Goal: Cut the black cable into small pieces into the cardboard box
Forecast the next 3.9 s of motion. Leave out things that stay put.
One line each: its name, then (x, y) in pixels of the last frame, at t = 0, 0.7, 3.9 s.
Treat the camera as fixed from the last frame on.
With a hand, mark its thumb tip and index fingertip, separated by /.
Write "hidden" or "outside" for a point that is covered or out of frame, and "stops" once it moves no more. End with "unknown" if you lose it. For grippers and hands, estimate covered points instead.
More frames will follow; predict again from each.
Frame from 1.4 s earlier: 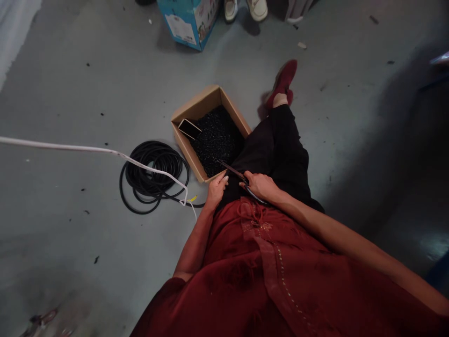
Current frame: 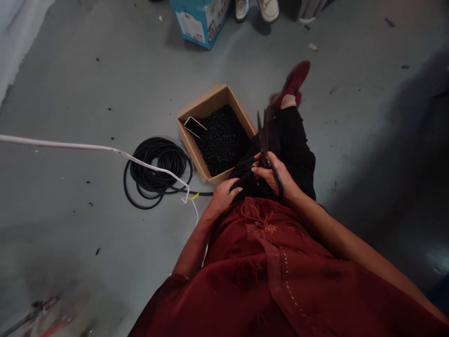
large black scissors: (265, 152) (307, 124) hidden
left hand: (240, 188)/(241, 179) (215, 193)/(216, 191) (193, 173)/(191, 170)
right hand: (254, 169)/(257, 159) (285, 143)/(293, 132) unknown

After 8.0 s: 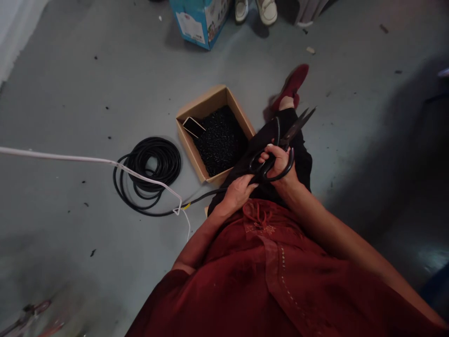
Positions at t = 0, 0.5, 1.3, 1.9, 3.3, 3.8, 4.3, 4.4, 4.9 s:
large black scissors: (282, 147) (284, 145) (271, 152) (257, 165) (248, 177) (247, 176) stops
left hand: (257, 186)/(257, 178) (240, 190)/(243, 184) (244, 181)/(247, 175) (231, 168)/(232, 160) (228, 169)/(228, 162) stops
right hand: (267, 145)/(275, 144) (264, 155)/(271, 148) (256, 162)/(259, 155) (250, 175)/(250, 165) (243, 192)/(242, 174) (242, 194)/(243, 176) (239, 192)/(240, 172) (238, 191)/(240, 171) (245, 183)/(243, 176)

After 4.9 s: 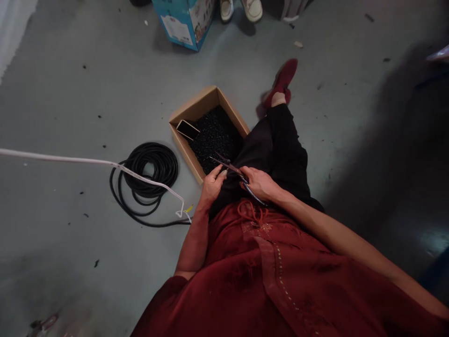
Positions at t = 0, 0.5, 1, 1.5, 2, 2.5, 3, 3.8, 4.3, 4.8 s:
left hand: (225, 173)/(225, 164) (221, 180)/(222, 174) (220, 178)/(220, 173) (216, 177)/(218, 173) (216, 175)/(219, 171) (219, 178)/(220, 171) (219, 179)/(221, 170) stops

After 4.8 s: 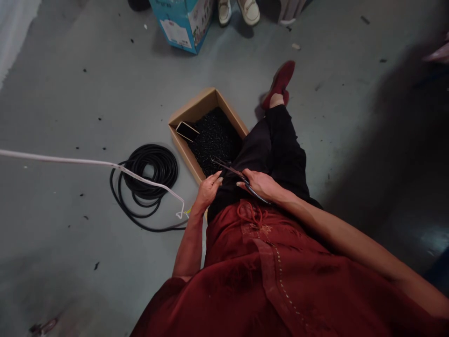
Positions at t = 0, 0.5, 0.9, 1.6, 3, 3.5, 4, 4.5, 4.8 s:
left hand: (221, 179)/(223, 172) (223, 180)/(226, 181) (220, 179)/(224, 178) (217, 176)/(222, 171) (222, 178)/(223, 171) (222, 178)/(223, 171) (224, 180)/(226, 172) stops

